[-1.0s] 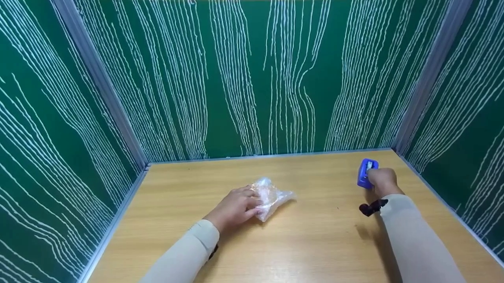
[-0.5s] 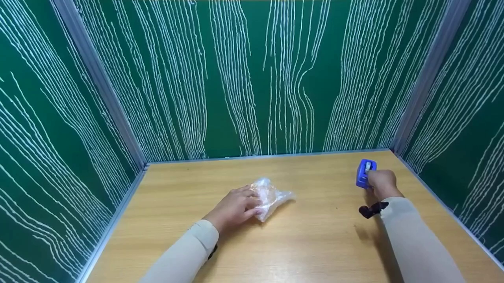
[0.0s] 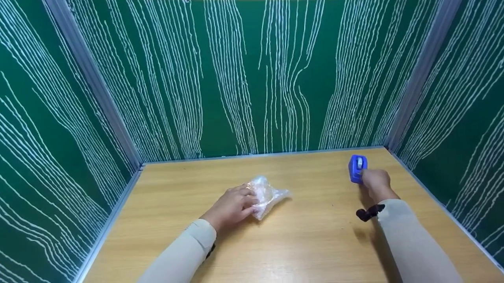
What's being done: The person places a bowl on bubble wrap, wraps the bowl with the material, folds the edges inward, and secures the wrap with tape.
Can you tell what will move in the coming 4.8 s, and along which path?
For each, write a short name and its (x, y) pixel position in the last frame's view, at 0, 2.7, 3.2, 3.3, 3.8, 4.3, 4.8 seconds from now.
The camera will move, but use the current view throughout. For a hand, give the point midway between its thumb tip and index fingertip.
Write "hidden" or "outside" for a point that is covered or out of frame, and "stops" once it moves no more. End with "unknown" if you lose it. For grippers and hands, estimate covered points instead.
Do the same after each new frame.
strip of clear tape: hidden hidden hidden hidden (350, 182) (290, 186) (261, 185)

